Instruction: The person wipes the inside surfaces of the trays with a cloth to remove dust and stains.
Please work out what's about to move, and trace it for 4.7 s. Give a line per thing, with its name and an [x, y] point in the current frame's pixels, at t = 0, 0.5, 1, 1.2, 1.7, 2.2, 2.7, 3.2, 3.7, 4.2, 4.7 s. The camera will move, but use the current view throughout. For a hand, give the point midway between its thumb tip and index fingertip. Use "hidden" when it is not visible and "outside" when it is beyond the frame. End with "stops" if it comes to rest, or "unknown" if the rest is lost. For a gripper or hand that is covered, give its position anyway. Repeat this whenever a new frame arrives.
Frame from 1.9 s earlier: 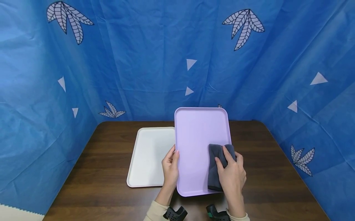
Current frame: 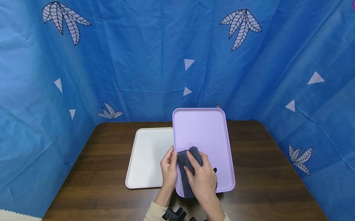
dark gray folded cloth: [191, 170] [196, 168] [209, 168] [213, 168] [219, 169] [218, 169] [211, 170] [200, 170] [190, 173] [191, 173] [199, 171]
right hand: [185, 162] [191, 161] [207, 158] [213, 157] [219, 157] [218, 157] [210, 159] [197, 160] [185, 164] [185, 165] [196, 162]

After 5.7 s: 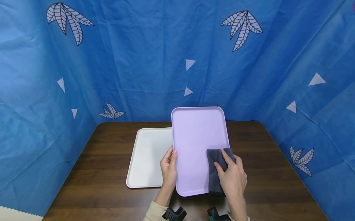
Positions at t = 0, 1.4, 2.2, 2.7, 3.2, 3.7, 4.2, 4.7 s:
dark gray folded cloth: [220, 170] [198, 174] [191, 179] [196, 179] [211, 175] [219, 175] [218, 176] [206, 179]
right hand: [220, 158] [195, 165] [184, 170] [191, 169] [209, 165] [219, 164] [218, 164] [205, 168]

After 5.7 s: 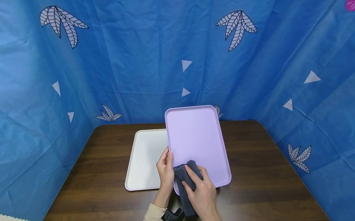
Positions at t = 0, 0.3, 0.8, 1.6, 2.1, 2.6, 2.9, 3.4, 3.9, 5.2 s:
dark gray folded cloth: [189, 185] [191, 186] [206, 182] [218, 179] [212, 181] [198, 184] [194, 187] [190, 192] [191, 194] [222, 186]
right hand: [183, 177] [185, 176] [203, 171] [217, 167] [210, 170] [194, 173] [189, 176] [183, 183] [185, 186] [221, 173]

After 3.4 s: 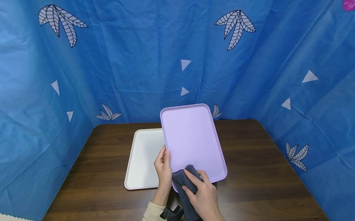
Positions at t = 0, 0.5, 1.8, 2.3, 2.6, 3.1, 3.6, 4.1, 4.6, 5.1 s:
lavender plastic tray: [192, 147] [193, 146] [193, 147] [191, 148] [194, 149] [202, 150] [204, 152] stops
dark gray folded cloth: [189, 190] [190, 193] [221, 184] [232, 179] [244, 174] [242, 172] [241, 173] [238, 176] [236, 178] [235, 177]
left hand: [166, 148] [166, 148] [167, 148] [166, 149] [168, 148] [178, 147] [183, 148] [185, 149] [184, 147] [148, 142]
right hand: [183, 181] [184, 184] [220, 171] [233, 166] [246, 161] [244, 159] [243, 160] [240, 164] [237, 165] [237, 165]

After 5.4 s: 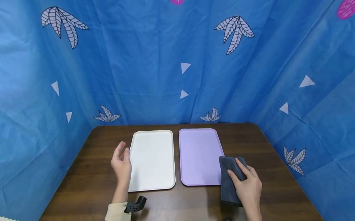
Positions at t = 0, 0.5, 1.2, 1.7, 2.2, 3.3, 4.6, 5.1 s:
white plastic tray: [151, 160] [151, 160] [151, 160] [151, 160] [151, 160] [154, 160] [171, 144] [174, 146]
dark gray folded cloth: [232, 179] [231, 179] [228, 180] [226, 180] [226, 181] [223, 181] [225, 154] [207, 133]
left hand: [124, 146] [121, 153] [123, 159] [125, 162] [125, 162] [130, 156] [140, 139] [144, 141]
right hand: [234, 167] [233, 167] [229, 167] [227, 167] [227, 168] [223, 168] [227, 141] [209, 119]

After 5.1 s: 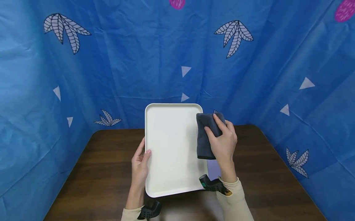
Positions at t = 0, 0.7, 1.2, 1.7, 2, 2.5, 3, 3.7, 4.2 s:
white plastic tray: [176, 149] [179, 150] [179, 150] [181, 150] [183, 150] [185, 151] [185, 151] [184, 150] [182, 150]
dark gray folded cloth: [210, 135] [202, 125] [200, 124] [195, 125] [191, 125] [181, 127] [171, 130] [182, 130] [195, 131]
left hand: [146, 144] [149, 145] [149, 145] [152, 145] [153, 145] [156, 145] [156, 146] [154, 146] [153, 145]
right hand: [211, 121] [203, 111] [200, 110] [194, 110] [190, 111] [178, 113] [165, 117] [179, 117] [194, 117]

